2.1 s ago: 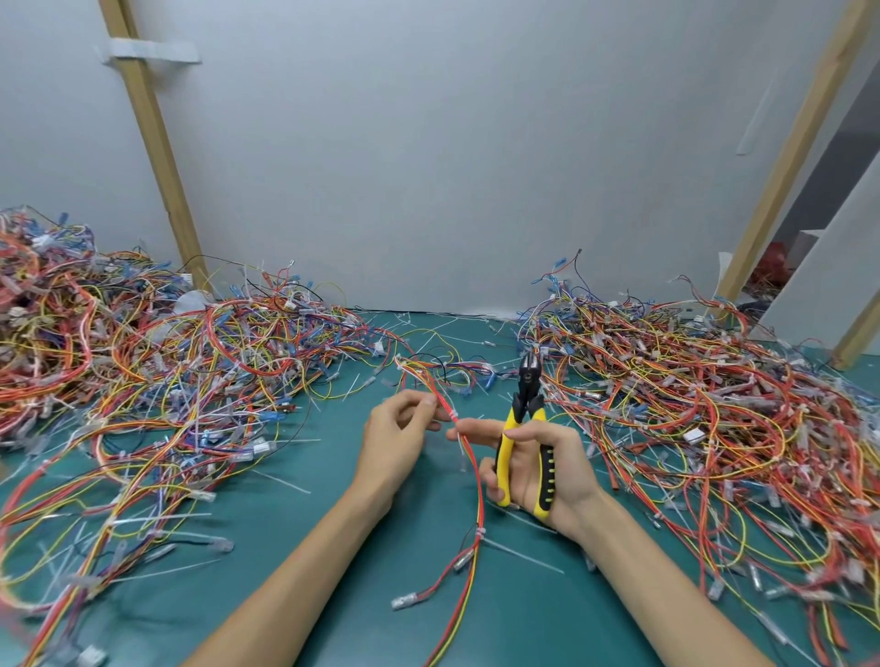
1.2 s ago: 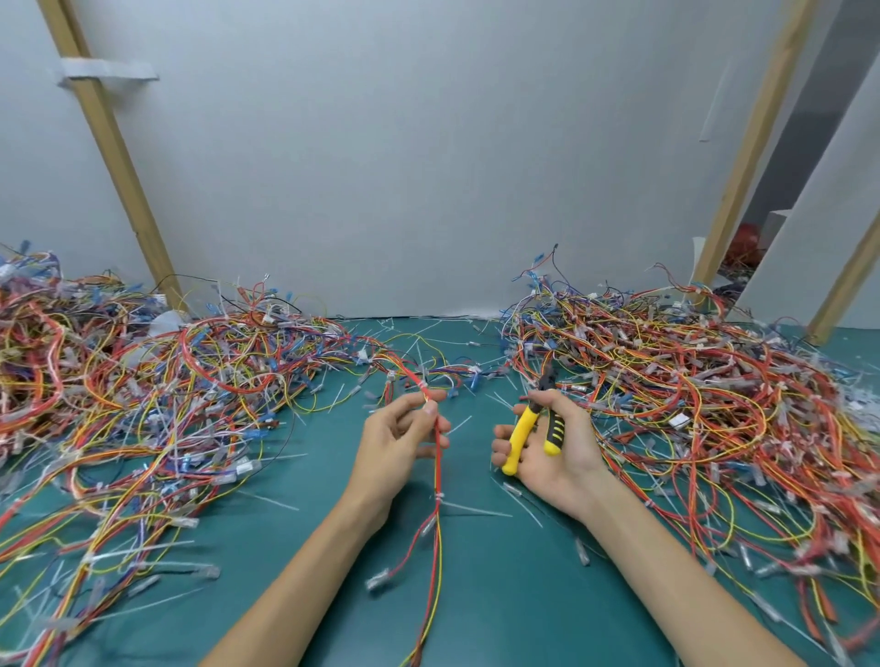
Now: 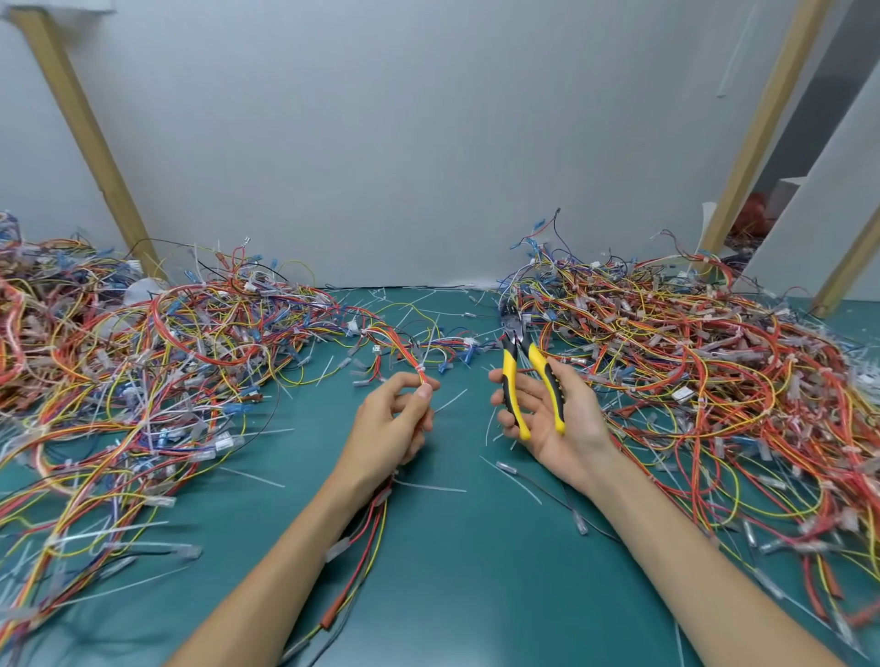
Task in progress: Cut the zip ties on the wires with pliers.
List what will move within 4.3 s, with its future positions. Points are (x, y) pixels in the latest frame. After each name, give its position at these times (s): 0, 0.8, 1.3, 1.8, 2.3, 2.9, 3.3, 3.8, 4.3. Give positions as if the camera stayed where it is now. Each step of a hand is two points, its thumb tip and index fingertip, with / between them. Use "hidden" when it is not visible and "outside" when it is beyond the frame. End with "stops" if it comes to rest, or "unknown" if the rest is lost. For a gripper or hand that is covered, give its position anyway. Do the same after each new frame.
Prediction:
yellow and black pliers: (525, 375) (514, 372) (479, 396) (473, 402) (470, 401) (459, 398) (461, 401) (464, 395) (460, 406)
left hand: (427, 386)/(437, 390) (430, 394)/(433, 387) (422, 393)/(420, 396) (427, 399)/(425, 399) (426, 403)/(433, 400) (416, 402)/(433, 404) (415, 404)/(432, 409) (417, 381)/(420, 394) (417, 382)/(416, 398)
right hand: (537, 355)/(485, 384) (530, 354)/(474, 382) (474, 423)/(485, 404) (474, 430)/(477, 402) (467, 424)/(473, 409) (458, 422)/(461, 396) (452, 420)/(464, 405) (464, 395)/(486, 438) (457, 399)/(461, 437)

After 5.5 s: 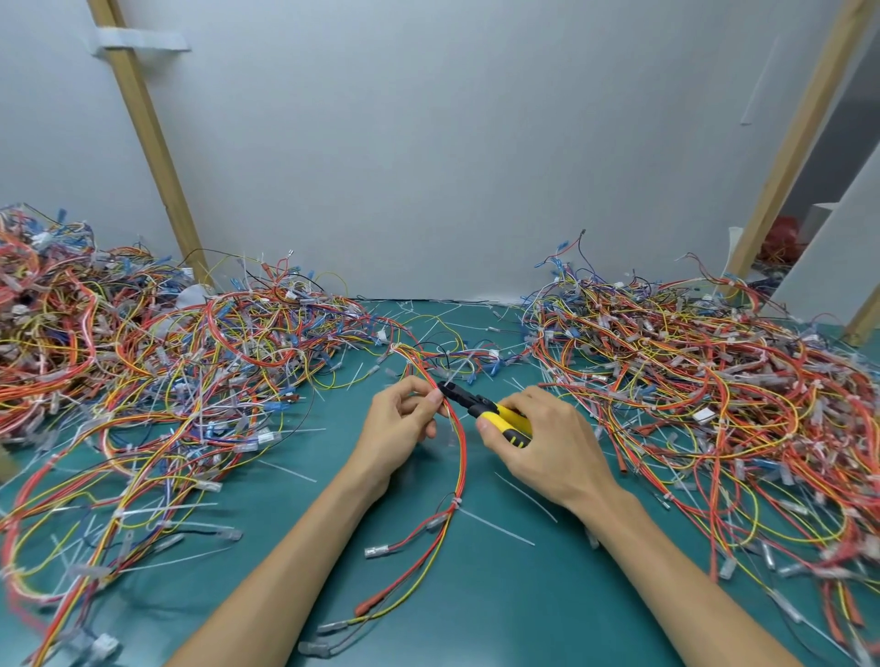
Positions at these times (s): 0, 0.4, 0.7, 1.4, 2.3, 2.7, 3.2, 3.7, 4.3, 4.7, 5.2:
left hand: (439, 391)/(440, 403) (443, 395)/(441, 408) (444, 397)/(449, 410) (440, 392)/(449, 406) (443, 404)/(444, 418) stops
right hand: (481, 422)/(498, 426) (482, 423)/(498, 428) (483, 424)/(510, 437) (473, 424)/(499, 422) (486, 430)/(499, 403) (482, 431)/(498, 419) (483, 424)/(509, 435) (480, 429)/(497, 412) (480, 430)/(500, 426) (486, 430)/(498, 412) (483, 436)/(506, 424)

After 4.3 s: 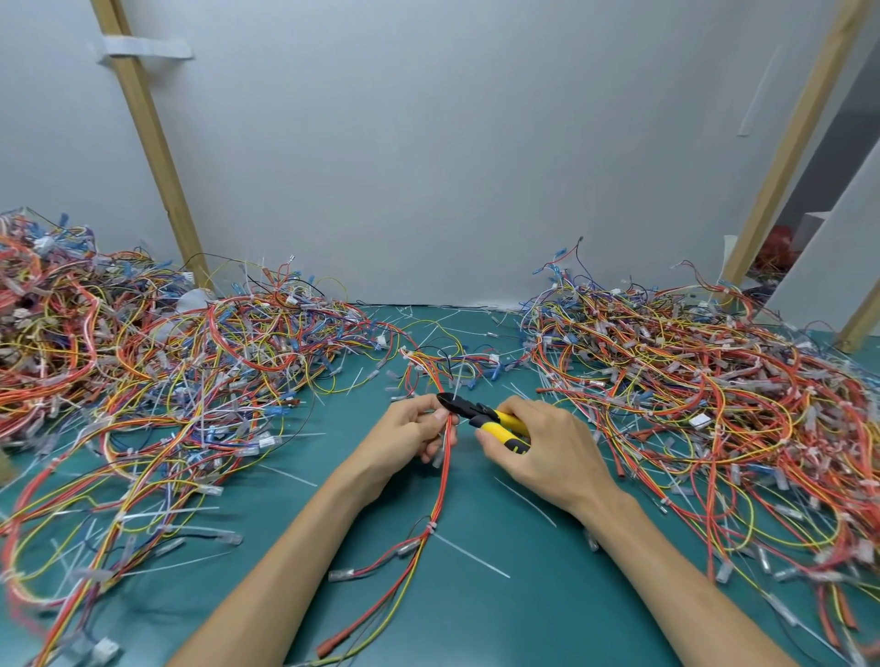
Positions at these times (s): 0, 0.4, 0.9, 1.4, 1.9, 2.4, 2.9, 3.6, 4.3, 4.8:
yellow and black pliers: (488, 421) (494, 420) (495, 422) (500, 421) (496, 421) (496, 422) (497, 423) (499, 424) (533, 393) (583, 375)
red and yellow wire harness: (448, 418) (445, 416) (446, 416) (449, 416) (445, 413) (445, 416) (444, 415) (446, 416) (446, 408) (455, 401)
left hand: (445, 413)/(455, 426) (443, 410)/(450, 426) (443, 412)/(448, 427) (447, 410)/(449, 426) (444, 407)/(445, 423) (445, 407)/(446, 423) (446, 409)/(446, 424) (446, 409)/(447, 425) (445, 404)/(456, 417) (459, 419)/(463, 402)
right hand: (480, 435)/(500, 430) (486, 435)/(498, 417) (483, 441)/(505, 429) (509, 442)/(525, 433) (510, 445)/(530, 443) (516, 452)/(535, 449) (518, 454)/(537, 450) (522, 454)/(537, 451) (529, 431)/(558, 435) (554, 417)/(570, 416)

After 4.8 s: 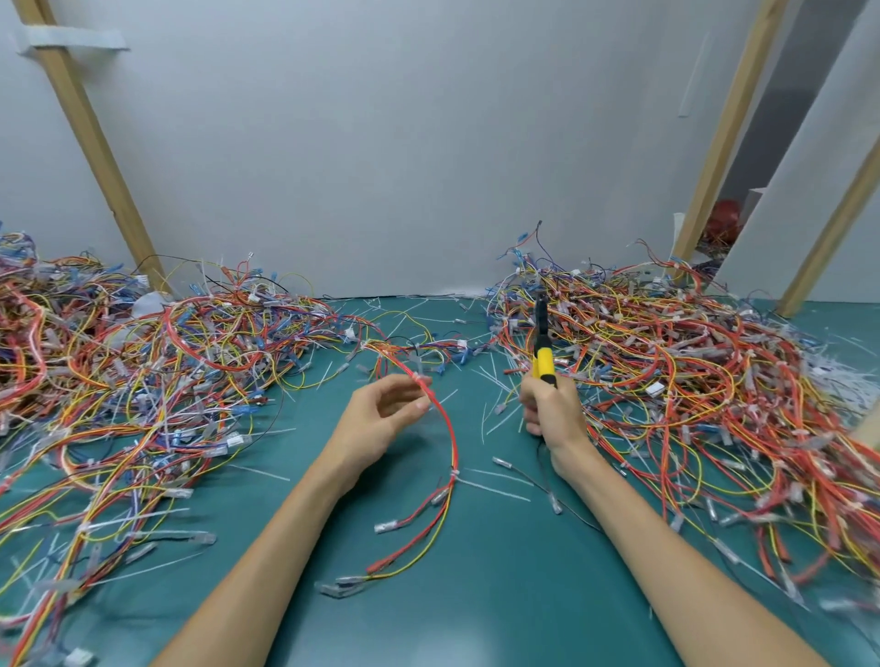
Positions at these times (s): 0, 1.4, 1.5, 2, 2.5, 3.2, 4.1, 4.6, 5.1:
yellow and black pliers: (545, 353) (561, 364) (558, 368) (535, 372) (523, 373) (530, 388) (519, 398) (507, 403) (490, 434)
red and yellow wire harness: (424, 386) (377, 374) (377, 372) (378, 371) (378, 371) (374, 377) (370, 380) (371, 376) (371, 361)
left hand: (428, 404)/(431, 387) (413, 398)/(406, 394) (416, 398)/(406, 393) (418, 397)/(408, 394) (420, 400)/(413, 398) (417, 407)/(409, 406) (410, 421)/(415, 410) (414, 415)/(408, 414) (412, 401)/(412, 394)
right hand: (520, 395)/(534, 393) (529, 382)/(514, 374) (530, 386)/(513, 387) (515, 390)/(500, 397) (504, 392)/(489, 401) (511, 396)/(491, 416) (523, 382)/(487, 408) (508, 381)/(468, 410) (480, 402)/(458, 448)

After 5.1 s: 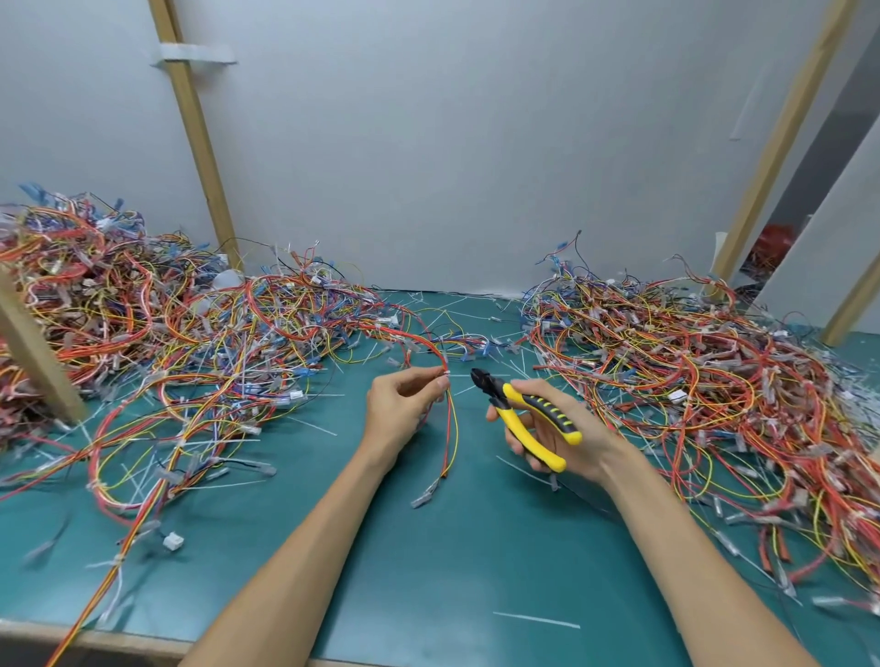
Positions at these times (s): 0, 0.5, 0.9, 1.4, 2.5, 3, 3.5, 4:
yellow and black pliers: (514, 410) (490, 419) (490, 419) (493, 422) (486, 398) stops
red and yellow wire harness: (415, 340) (419, 340) (424, 343) (423, 345) (413, 358) stops
left hand: (447, 378)/(448, 372) (452, 379)/(449, 378) (459, 386)/(456, 385) (460, 387)/(456, 388) (450, 379)/(456, 386) (452, 385)/(455, 398) stops
right hand: (508, 381)/(484, 421) (488, 388)/(458, 437) (489, 387)/(463, 437) (483, 395)/(466, 429) (485, 410)/(484, 364) (474, 407)/(487, 408) (492, 416)/(508, 418) (489, 414)/(501, 413)

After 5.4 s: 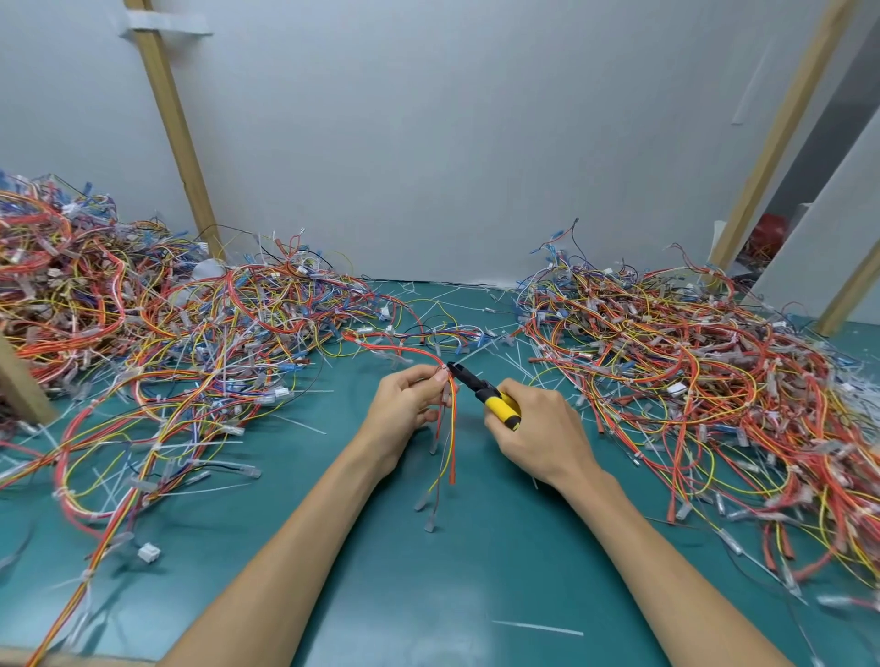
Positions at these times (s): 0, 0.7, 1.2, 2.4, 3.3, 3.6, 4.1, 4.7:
yellow and black pliers: (488, 396) (548, 360) (577, 355) (569, 342) (532, 359) (531, 364) (529, 367) (540, 368)
red and yellow wire harness: (407, 349) (472, 316) (425, 402) (405, 383) (408, 463) (407, 462) stops
left hand: (449, 375)/(454, 384) (485, 391)/(506, 383) (362, 357)/(380, 363) (455, 275)/(471, 271) (482, 346)/(477, 342) (493, 348)/(480, 351) (486, 362)/(478, 361) (475, 356)/(476, 361)
right hand: (488, 411)/(506, 415) (537, 381)/(548, 375) (565, 375)/(581, 360) (551, 331)/(535, 324) (510, 358)/(489, 345) (507, 367)/(486, 355) (506, 375)/(486, 363) (514, 378)/(513, 373)

